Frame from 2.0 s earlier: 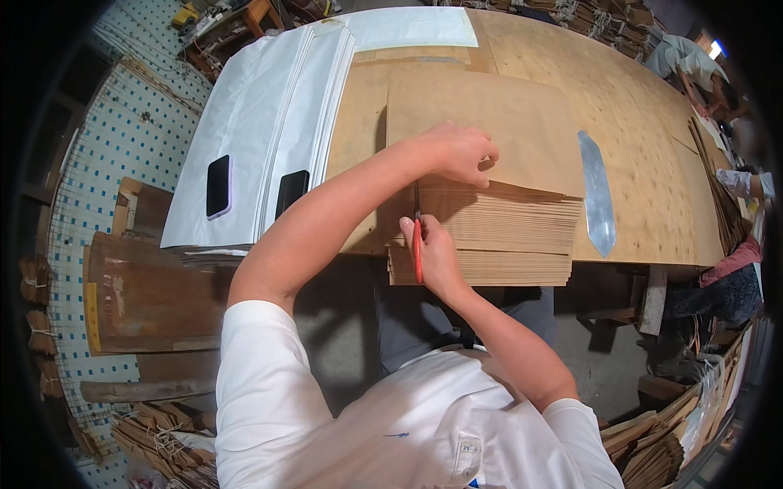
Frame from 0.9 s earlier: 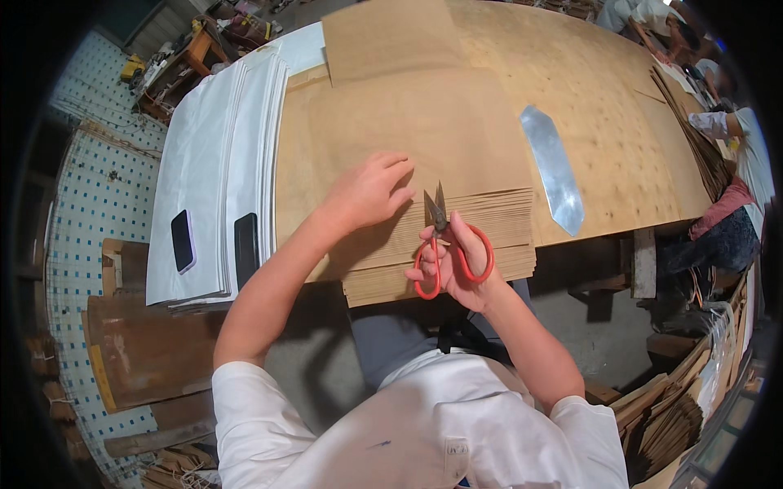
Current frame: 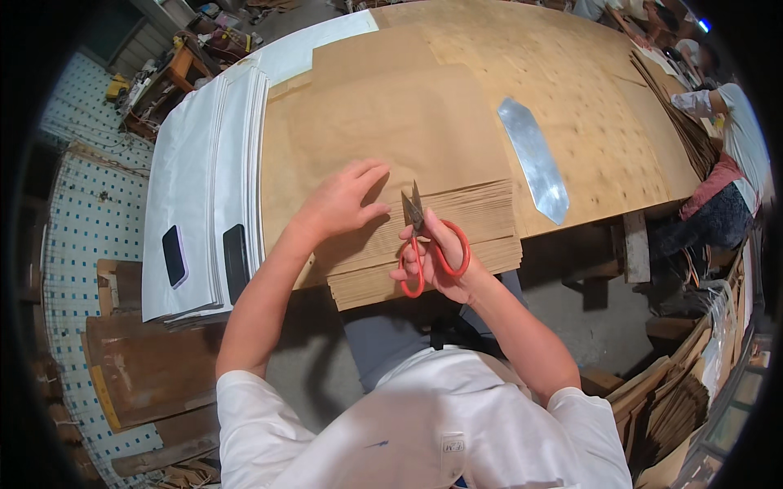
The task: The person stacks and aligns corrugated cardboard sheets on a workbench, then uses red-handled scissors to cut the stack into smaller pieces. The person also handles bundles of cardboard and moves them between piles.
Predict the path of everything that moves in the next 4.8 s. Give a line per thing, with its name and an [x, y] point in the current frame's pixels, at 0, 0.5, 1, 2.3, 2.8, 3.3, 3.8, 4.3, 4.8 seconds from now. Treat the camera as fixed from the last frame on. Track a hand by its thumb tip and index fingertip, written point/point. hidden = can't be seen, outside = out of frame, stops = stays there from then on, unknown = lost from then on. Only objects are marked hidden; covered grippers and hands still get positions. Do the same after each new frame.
red-handled scissors: [422, 236] [423, 236] [423, 226] [500, 218] [447, 276] [354, 258] [347, 255] [384, 297] [425, 234]
brown paper bag: [398, 128] [398, 129] [399, 128] [397, 125] [400, 129] [401, 132] [403, 133] [404, 104] [369, 50]
brown paper bag: hidden hidden hidden hidden hidden hidden hidden [381, 186] [389, 132]
left hand: [385, 207]/[386, 168] [385, 204]/[386, 168] [384, 200]/[387, 163] [371, 189]/[384, 170] [379, 198]/[392, 166] [383, 200]/[401, 154] [384, 205]/[403, 156] [355, 78]/[353, 74] [382, 179]/[382, 159]
right hand: [431, 209]/[405, 235] [433, 211]/[406, 236] [433, 200]/[405, 224] [484, 208]/[488, 227] [432, 276]/[431, 276] [335, 254]/[353, 269] [328, 246]/[349, 261] [365, 299]/[369, 297] [436, 206]/[407, 230]

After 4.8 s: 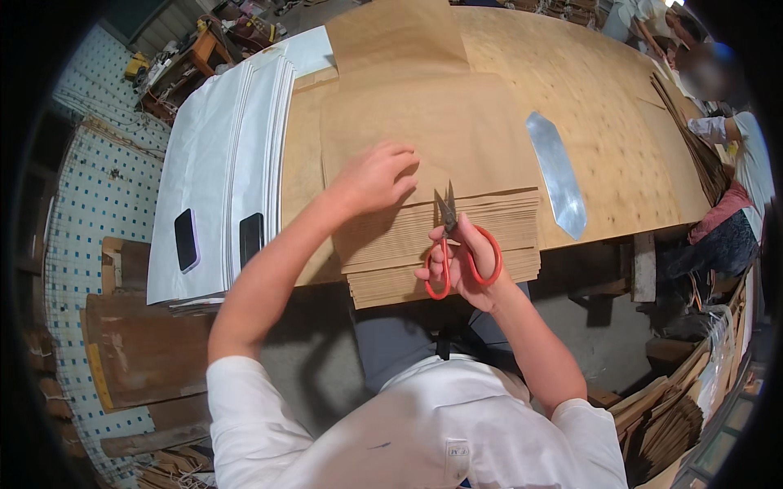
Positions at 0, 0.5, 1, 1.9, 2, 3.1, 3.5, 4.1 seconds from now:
red-handled scissors: [453, 240] [449, 235] [452, 238] [524, 240] [526, 240] [453, 281] [384, 258] [374, 255]
left hand: [412, 181]/[413, 161] [415, 207]/[415, 167] unknown
right hand: [466, 212]/[435, 234] [461, 208]/[432, 232] [464, 209]/[434, 233] [518, 229]/[505, 245] [519, 227]/[507, 244] [436, 277]/[436, 280] [364, 253]/[377, 268] [355, 244]/[374, 266]

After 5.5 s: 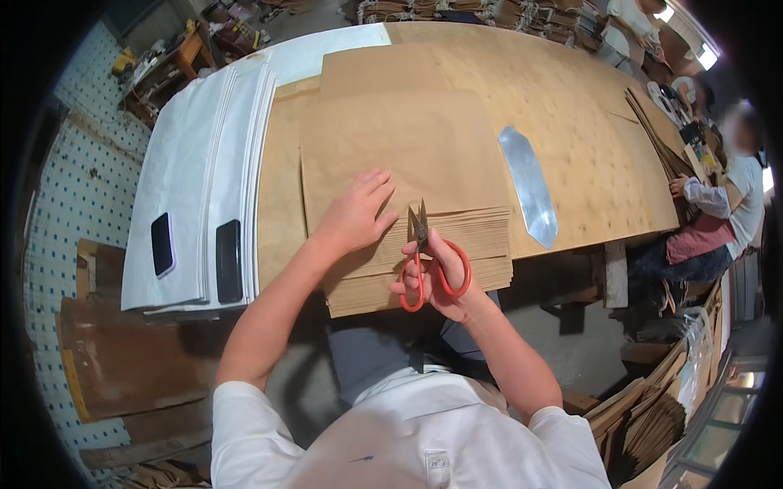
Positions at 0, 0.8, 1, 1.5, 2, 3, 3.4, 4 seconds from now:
red-handled scissors: [425, 253] [499, 253] [500, 243] [498, 244] [372, 281] [352, 267] [386, 311] [428, 251]
brown paper bag: [404, 150] [399, 143] [397, 143] [396, 145] [408, 146] [414, 147] [428, 131] [382, 66]
brown paper bag: hidden hidden hidden hidden hidden hidden [398, 209] [404, 151]
left hand: [393, 213]/[390, 184] [381, 202]/[389, 186] [380, 205]/[387, 188] [381, 207]/[389, 190] [386, 207]/[399, 183] [388, 210]/[398, 185] [380, 110]/[382, 109] [397, 209]/[395, 187]
right hand: [436, 229]/[407, 249] [496, 242]/[482, 256] [494, 231]/[483, 249] [488, 233]/[488, 256] [357, 280]/[365, 290] [332, 257]/[350, 275] [371, 308]/[371, 309] [440, 224]/[410, 244]

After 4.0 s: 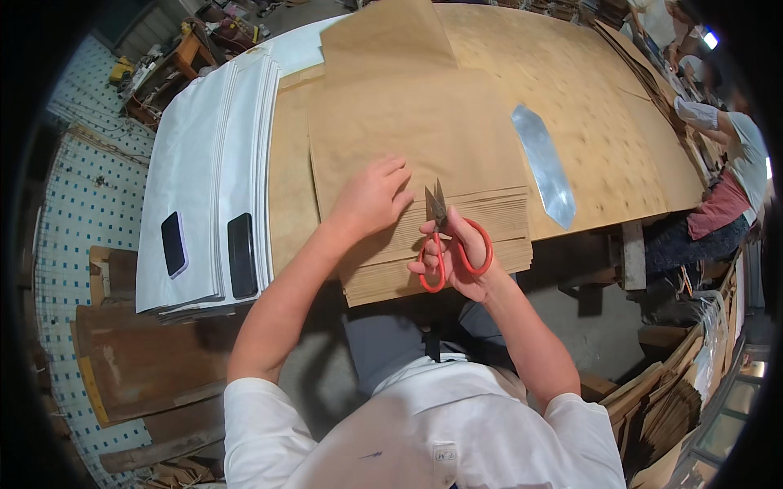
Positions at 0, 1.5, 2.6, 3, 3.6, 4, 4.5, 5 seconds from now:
red-handled scissors: [445, 235] [520, 231] [427, 285] [368, 260] [362, 259] [416, 280] [440, 238] [439, 227]
brown paper bag: [414, 132] [417, 126] [416, 131] [418, 134] [417, 133] [432, 52] [386, 47] [386, 47]
brown paper bag: hidden hidden hidden hidden hidden [407, 146] [413, 135] [416, 130]
left hand: [411, 192]/[408, 170] [385, 188]/[399, 168] [395, 193]/[407, 168] [396, 207]/[415, 161] [395, 203]/[409, 170] [376, 27]/[376, 32] [403, 193]/[401, 170] [397, 187]/[400, 169]
right hand: [455, 206]/[426, 228] [512, 220]/[508, 246] [410, 288]/[413, 287] [348, 254]/[366, 270] [344, 252]/[362, 267] [407, 275]/[400, 283] [450, 210]/[419, 233] [449, 206]/[420, 225]

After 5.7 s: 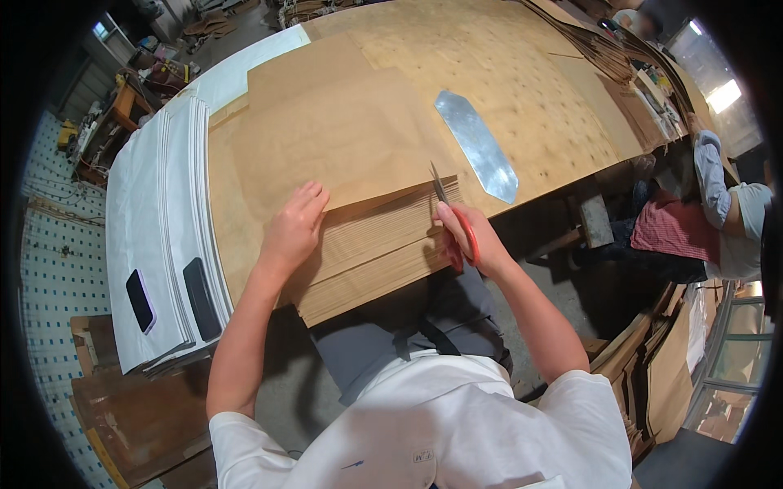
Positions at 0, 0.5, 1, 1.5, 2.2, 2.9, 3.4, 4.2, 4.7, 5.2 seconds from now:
red-handled scissors: [450, 216] [452, 216] [335, 289] [307, 278] [334, 309] [378, 253] [373, 241] [452, 216] [450, 216] [359, 294]
brown paper bag: [336, 138] [340, 136] [343, 144] [349, 144] [348, 136] [304, 66] stops
left hand: [322, 210]/[325, 192] [325, 212]/[328, 194] [324, 220]/[326, 194] [329, 228]/[331, 192] [316, 188]/[315, 184] [334, 209]/[329, 187] [331, 214]/[330, 186] stops
right hand: [439, 203]/[443, 231] [434, 210]/[445, 232] [317, 295]/[332, 299] [286, 273]/[308, 286] [319, 313]/[334, 318] [381, 226]/[360, 255] [378, 215]/[354, 243] [440, 206]/[441, 231] [433, 210]/[443, 234] [343, 297]/[352, 299]

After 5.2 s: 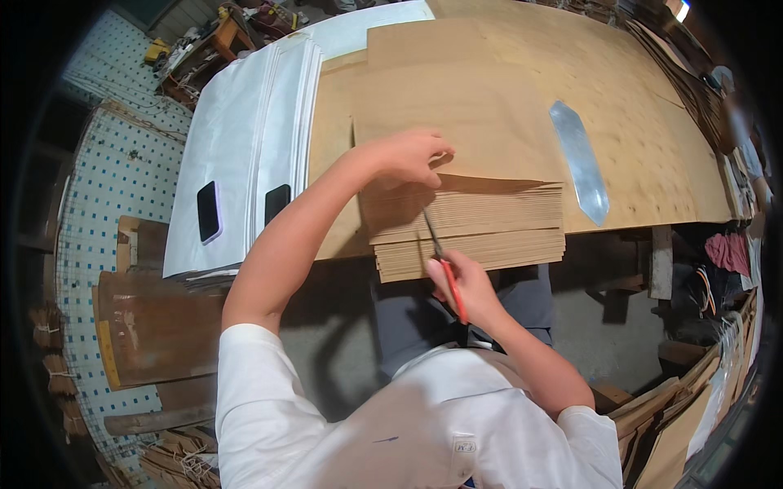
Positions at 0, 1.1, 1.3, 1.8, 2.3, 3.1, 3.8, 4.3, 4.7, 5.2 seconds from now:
red-handled scissors: [444, 264] [403, 248] [432, 273] [479, 234] [472, 226] [473, 225] [473, 226] [479, 224] [549, 232] [548, 220]
brown paper bag: [456, 122] [461, 121] [463, 116] [436, 37] stops
left hand: [434, 181]/[446, 158] [436, 177]/[439, 160] [428, 113]/[425, 110] [443, 131]/[445, 119] [440, 194]/[439, 159] [440, 191]/[445, 162] [439, 193]/[443, 163] [432, 174]/[441, 158] [431, 177]/[439, 164] [430, 179]/[438, 165]
right hand: [430, 262]/[435, 267] [388, 246]/[400, 260] [415, 271]/[419, 279] [488, 208]/[462, 230] [483, 202]/[454, 221] [485, 201]/[458, 223] [484, 200]/[458, 224] [491, 206]/[464, 225] [546, 219]/[531, 239] [539, 207]/[536, 234]

